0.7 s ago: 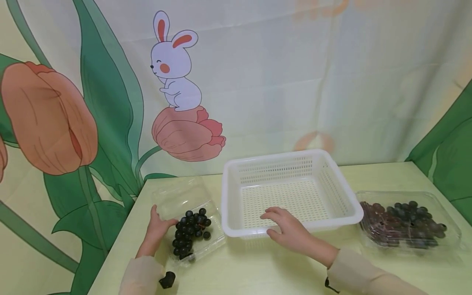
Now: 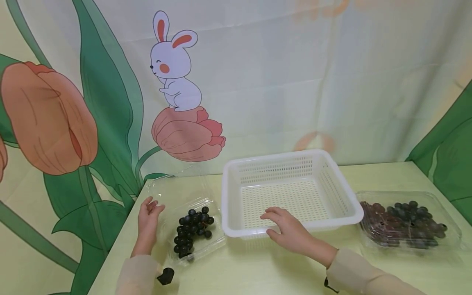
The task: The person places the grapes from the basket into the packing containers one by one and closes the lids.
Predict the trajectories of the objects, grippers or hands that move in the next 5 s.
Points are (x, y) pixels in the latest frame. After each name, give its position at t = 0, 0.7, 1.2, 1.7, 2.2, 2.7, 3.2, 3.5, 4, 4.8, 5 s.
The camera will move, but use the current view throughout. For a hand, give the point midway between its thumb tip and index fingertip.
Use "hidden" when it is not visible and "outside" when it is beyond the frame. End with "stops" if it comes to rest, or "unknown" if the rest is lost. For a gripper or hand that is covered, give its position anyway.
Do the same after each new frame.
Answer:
small clear plastic clamshell box of dark grapes: (190, 225) (190, 227) (191, 228) (192, 231) (192, 232) (192, 231) (189, 234) (189, 234) (189, 237) stops
left hand: (161, 194) (153, 201) (160, 208) (164, 215) (164, 218) (162, 218) (160, 223) stops
right hand: (256, 216) (256, 216) (255, 217) (255, 217) (256, 217) (255, 217) (255, 217) (254, 219) (245, 228) (223, 246) (220, 246)

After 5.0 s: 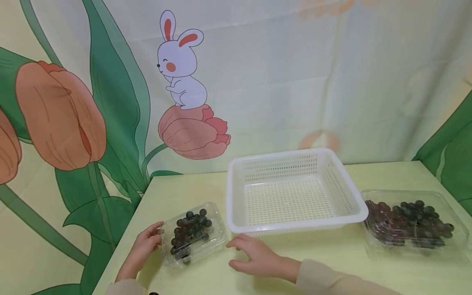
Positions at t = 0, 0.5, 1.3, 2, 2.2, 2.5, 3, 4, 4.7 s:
left hand: (165, 220) (166, 220) (166, 220) (164, 222) (164, 227) (164, 234) (166, 241) stops
right hand: (224, 242) (220, 236) (217, 222) (216, 224) stops

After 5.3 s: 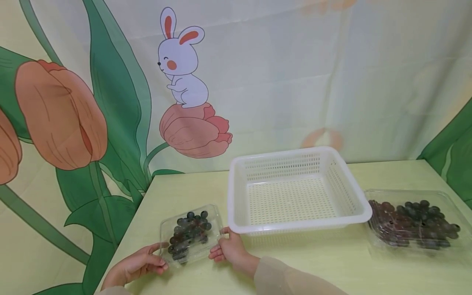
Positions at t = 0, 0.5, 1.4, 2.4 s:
small clear plastic clamshell box of dark grapes: (190, 234) (191, 230) (192, 224) (199, 224)
left hand: (169, 241) (167, 233) (164, 222) unknown

